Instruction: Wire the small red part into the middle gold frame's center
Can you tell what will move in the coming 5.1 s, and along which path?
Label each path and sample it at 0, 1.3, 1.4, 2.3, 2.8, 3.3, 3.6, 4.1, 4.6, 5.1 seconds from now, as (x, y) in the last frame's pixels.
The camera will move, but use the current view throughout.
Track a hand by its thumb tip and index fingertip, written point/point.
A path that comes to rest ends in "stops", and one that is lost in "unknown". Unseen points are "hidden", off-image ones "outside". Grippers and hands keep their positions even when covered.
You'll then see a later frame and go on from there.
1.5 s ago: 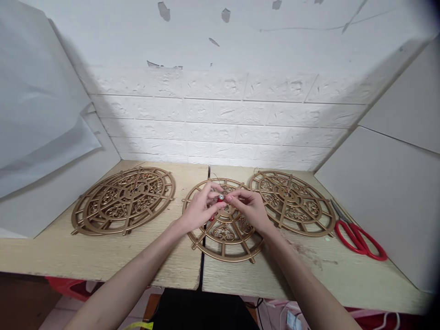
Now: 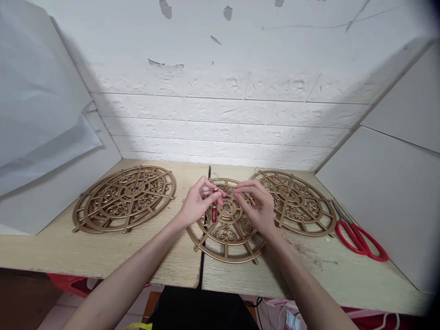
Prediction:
small red cylindrical battery: (214, 208) (209, 199) (209, 199) (203, 189) (203, 190) (198, 187) (197, 186) (201, 193) (205, 200) (214, 203)
left hand: (222, 192)/(212, 190) (203, 185)/(201, 185) (203, 185)/(200, 185) (211, 187)/(206, 179) (212, 189)/(209, 180) (207, 183)/(208, 179) (205, 182)/(210, 179) (198, 180)/(204, 177) (212, 183)/(210, 171) (223, 197)/(225, 187)
right hand: (237, 194)/(234, 193) (218, 208)/(219, 210) (218, 208)/(220, 211) (230, 203)/(228, 203) (228, 202)/(227, 204) (227, 201)/(226, 196) (232, 197)/(230, 193) (255, 185)/(254, 178) (243, 185)/(238, 185) (228, 196)/(227, 197)

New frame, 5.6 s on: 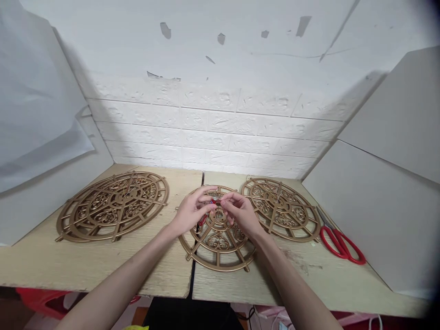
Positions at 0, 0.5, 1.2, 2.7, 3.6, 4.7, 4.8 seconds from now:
small red cylindrical battery: (208, 212) (207, 213) (207, 213) (205, 201) (205, 201) (207, 213) (208, 205)
left hand: (217, 205)/(217, 189) (217, 206)/(217, 196) (218, 208)/(219, 197) (217, 201)/(215, 201) (218, 201)/(214, 202) (215, 200)/(209, 193) (215, 200)/(208, 195)

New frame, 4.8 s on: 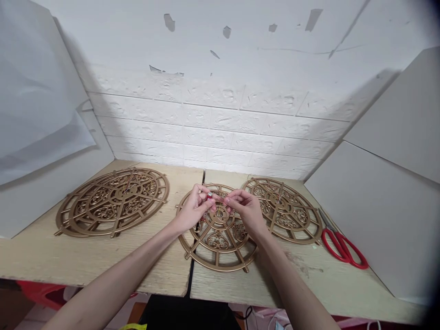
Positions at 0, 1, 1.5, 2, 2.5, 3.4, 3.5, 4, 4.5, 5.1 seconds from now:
small red cylindrical battery: (208, 204) (211, 199) (211, 200) (202, 211) (204, 215) (203, 203) stops
left hand: (216, 198)/(209, 194) (217, 202)/(214, 191) (217, 201)/(215, 193) (216, 200)/(213, 196) (215, 199)/(213, 196) (200, 188)/(194, 190) (199, 188)/(193, 190) (198, 188)/(192, 190) (196, 188)/(192, 190) (201, 187)/(192, 191)
right hand: (225, 199)/(227, 199) (225, 200)/(227, 200) (224, 201)/(226, 200) (227, 198)/(228, 197) (229, 198)/(230, 196) (211, 214)/(211, 214) (212, 214)/(211, 213) (216, 212)/(214, 213) (216, 211)/(215, 211) (213, 216)/(212, 217)

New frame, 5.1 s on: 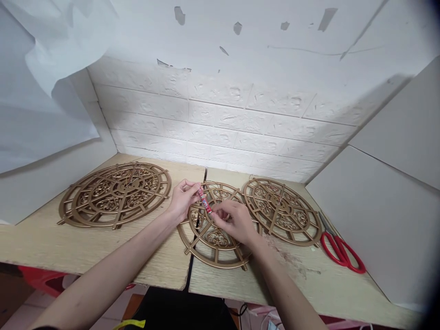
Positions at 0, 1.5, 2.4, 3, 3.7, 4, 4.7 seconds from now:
small red cylindrical battery: (205, 201) (205, 206) (206, 206) (207, 206) (206, 203) (206, 204) (203, 216)
left hand: (202, 184)/(194, 188) (208, 189)/(198, 193) (209, 189)/(200, 194) (208, 189)/(199, 194) (207, 185)/(199, 190) (208, 186)/(201, 190) (214, 196)/(209, 198)
right hand: (213, 214)/(213, 215) (212, 219)/(207, 211) (210, 222)/(206, 216) (212, 222)/(206, 216) (211, 218)/(206, 211) (211, 218)/(206, 211) (205, 228)/(197, 226)

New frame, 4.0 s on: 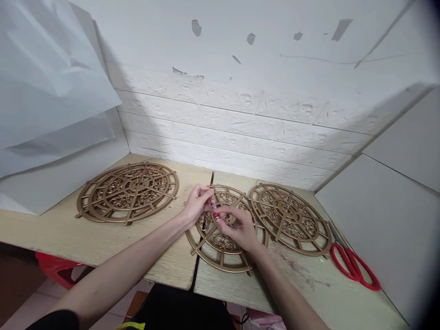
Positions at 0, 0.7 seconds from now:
small red cylindrical battery: (214, 206) (210, 218)
left hand: (216, 189)/(209, 192) (222, 199)/(216, 200)
right hand: (218, 220)/(214, 213) (211, 230)/(204, 227)

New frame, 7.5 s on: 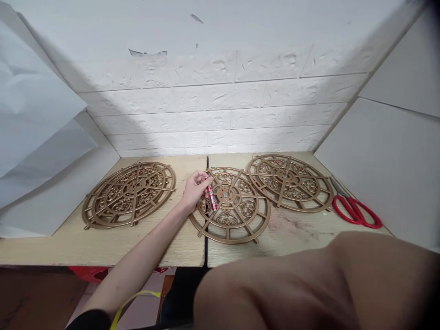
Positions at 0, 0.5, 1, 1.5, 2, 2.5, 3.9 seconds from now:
small red cylindrical battery: (212, 197) (210, 196) (212, 180) (215, 181) (208, 182) (202, 183) (208, 188)
left hand: (214, 178)/(208, 180) (215, 178)/(209, 179) (217, 184)/(219, 179) (216, 184)/(220, 177) unknown

